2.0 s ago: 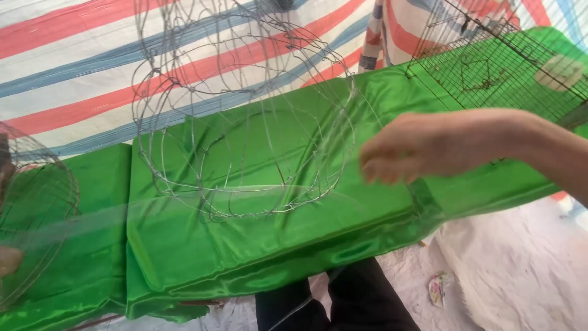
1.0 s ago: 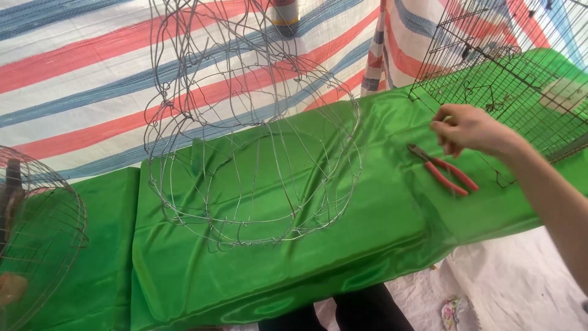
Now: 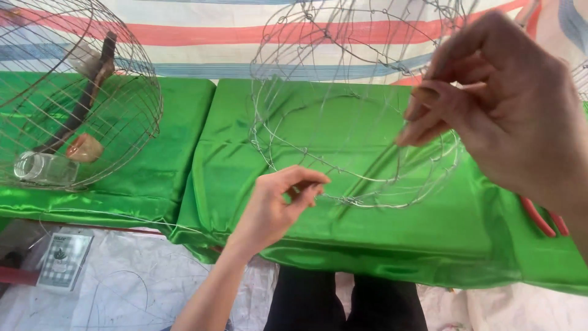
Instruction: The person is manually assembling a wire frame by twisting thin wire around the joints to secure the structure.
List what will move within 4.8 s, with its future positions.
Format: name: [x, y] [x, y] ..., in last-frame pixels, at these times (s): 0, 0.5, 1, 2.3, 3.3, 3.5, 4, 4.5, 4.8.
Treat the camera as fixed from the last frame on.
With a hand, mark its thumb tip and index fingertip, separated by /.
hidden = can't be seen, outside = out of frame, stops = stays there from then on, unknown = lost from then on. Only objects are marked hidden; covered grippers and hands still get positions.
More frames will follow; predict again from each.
long thin wire strand: [418, 115] [491, 132] [487, 136] [461, 173] [488, 174] [524, 169] [484, 173] outside outside
left hand: [318, 193]/[327, 182] [316, 227]/[325, 213] [363, 221]/[363, 196] [364, 220]/[361, 198] [365, 226]/[370, 213] [357, 223]/[360, 216] [342, 225]/[343, 211] [350, 220]/[345, 203] [337, 207]/[336, 208]
right hand: [421, 91]/[437, 83] [474, 145]/[483, 133] [443, 168]/[457, 160] [405, 203]/[417, 197] [438, 190]/[453, 181] [494, 170]/[518, 157] [445, 180]/[463, 170] [562, 165]/[552, 156] [579, 177]/outside

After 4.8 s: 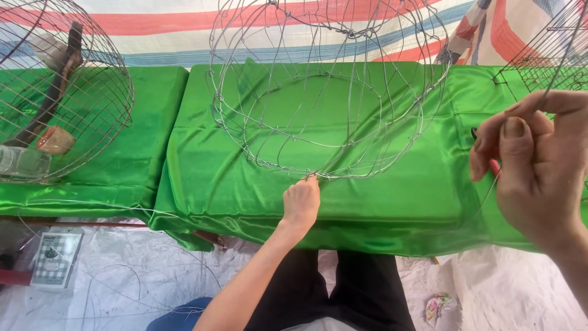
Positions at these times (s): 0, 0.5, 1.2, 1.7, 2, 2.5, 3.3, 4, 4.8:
silver wire cage frame: [327, 74] [327, 67] [306, 53] [311, 56] [313, 62] [318, 73] [316, 75] [315, 74] [315, 63]
long thin wire strand: [528, 124] [444, 109] [410, 86] [401, 86] [392, 92] [402, 125] [422, 188] [398, 187] [402, 167]
left hand: [314, 183]/[313, 184] [314, 177]/[316, 175] [313, 167]/[317, 157] [300, 176]/[311, 158] [304, 176]/[310, 166] [303, 180]/[308, 171] [303, 180]/[307, 169] [295, 188]/[307, 169] [302, 179]/[313, 156]
right hand: [510, 118]/[519, 120] [433, 109]/[437, 98] [401, 79]/[400, 74] [390, 81]/[389, 74] [385, 94]/[380, 87] [487, 117]/[453, 123] [490, 178]/[469, 193] [352, 185]/[337, 187] [353, 172]/[341, 173]

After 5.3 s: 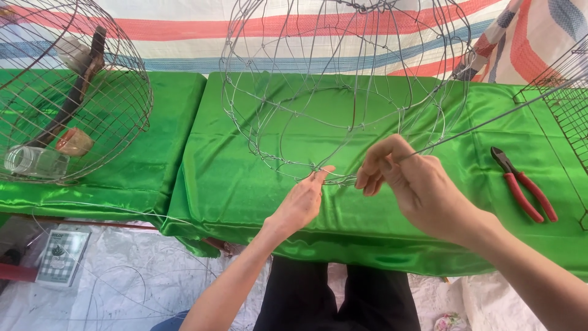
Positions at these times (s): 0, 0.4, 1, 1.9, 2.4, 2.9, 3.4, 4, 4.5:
silver wire cage frame: [345, 78] [343, 78] [349, 80] [348, 77] [345, 64] [342, 63] [344, 67] [344, 65] [340, 72]
long thin wire strand: [423, 152] [429, 163] [431, 146] [437, 95] [437, 15] [406, 0] [392, 10] [399, 9] [390, 7]
left hand: [315, 193]/[330, 166] [320, 191]/[332, 166] [318, 194]/[332, 189] stops
right hand: [383, 162]/[368, 169] [371, 176]/[358, 177] [360, 175]/[348, 173] [405, 112]/[405, 116] [419, 23]/[419, 27] outside/[396, 10] outside/[388, 21] outside/[388, 13] outside/[385, 12]

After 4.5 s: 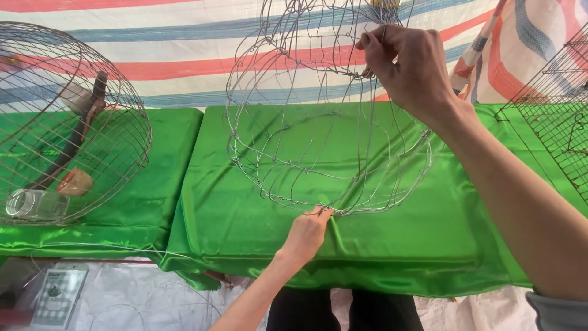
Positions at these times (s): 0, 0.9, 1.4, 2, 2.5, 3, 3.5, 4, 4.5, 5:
silver wire cage frame: [329, 103] [341, 110] [341, 110] [341, 110] [341, 110] [341, 110] [344, 103] [345, 105] [343, 104] [340, 108]
long thin wire strand: [366, 51] [472, 117] [516, 94] [399, 88] [435, 94] [394, 80] [371, 107] [367, 111] [420, 127] [470, 141]
left hand: [311, 224]/[330, 211] [336, 239]/[333, 210] [327, 251]/[327, 227] [286, 234]/[292, 222] [249, 217]/[258, 211] [233, 114]/[237, 105] [236, 102]/[242, 104] [237, 92]/[243, 106] [249, 101]/[250, 104] [251, 100]/[253, 98]
right hand: [364, 37]/[362, 54] [510, 46]/[462, 98] [564, 77]/[511, 47] [432, 11]/[393, 46] [459, 26]/[408, 69] [395, 63]/[369, 95] [363, 102]/[351, 122] [361, 103]/[350, 123] [505, 85]/[471, 93] [459, 131]/[435, 124]

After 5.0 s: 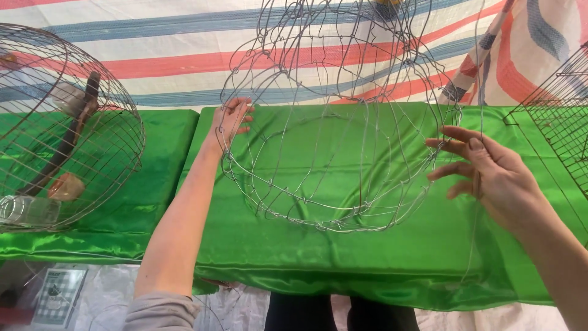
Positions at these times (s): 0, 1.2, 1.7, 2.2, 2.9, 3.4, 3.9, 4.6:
silver wire cage frame: [340, 112] [365, 98] [366, 104] [354, 113] [343, 115] [362, 112] [349, 116] [349, 111]
long thin wire strand: [480, 152] [488, 71] [464, 79] [472, 99] [484, 128] [467, 173] [442, 193] [442, 193]
left hand: [248, 102]/[250, 99] [261, 166]/[259, 148] [270, 198]/[275, 173] [282, 195]/[278, 177] [278, 194]/[278, 182] [279, 196]/[280, 181] [285, 200]/[284, 185] [309, 195]/[291, 177]
right hand: [468, 141]/[441, 133] [471, 11]/[454, 16] [434, 25]/[424, 36] [538, 67]/[524, 20] [468, 110]/[459, 123] [462, 132]/[470, 124] [498, 103]/[471, 100] [340, 175]/[339, 157]

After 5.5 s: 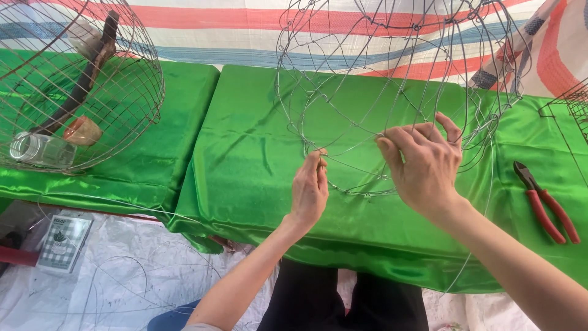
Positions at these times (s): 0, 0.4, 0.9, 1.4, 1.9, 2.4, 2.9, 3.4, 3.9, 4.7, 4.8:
silver wire cage frame: [397, 85] [399, 86] [396, 86] [403, 72] [404, 71] [405, 71] [403, 72] [404, 72] [403, 72] stops
left hand: [321, 169]/[328, 159] [321, 168]/[327, 167] [325, 178]/[330, 158] [341, 177]/[338, 162] [344, 176]/[341, 169] [347, 181]/[342, 172] [343, 177]/[343, 157] [338, 180]/[344, 153] [331, 181]/[340, 159] [330, 170]/[342, 152] [331, 169]/[343, 153]
right hand: [380, 142]/[383, 140] [387, 135]/[389, 149] [386, 132]/[389, 151] [399, 85]/[404, 117] [406, 72]/[414, 110] [405, 78]/[414, 111] [403, 85]/[414, 118] [407, 89]/[424, 122] [401, 96]/[418, 126] [395, 105]/[408, 133] [395, 106]/[408, 134]

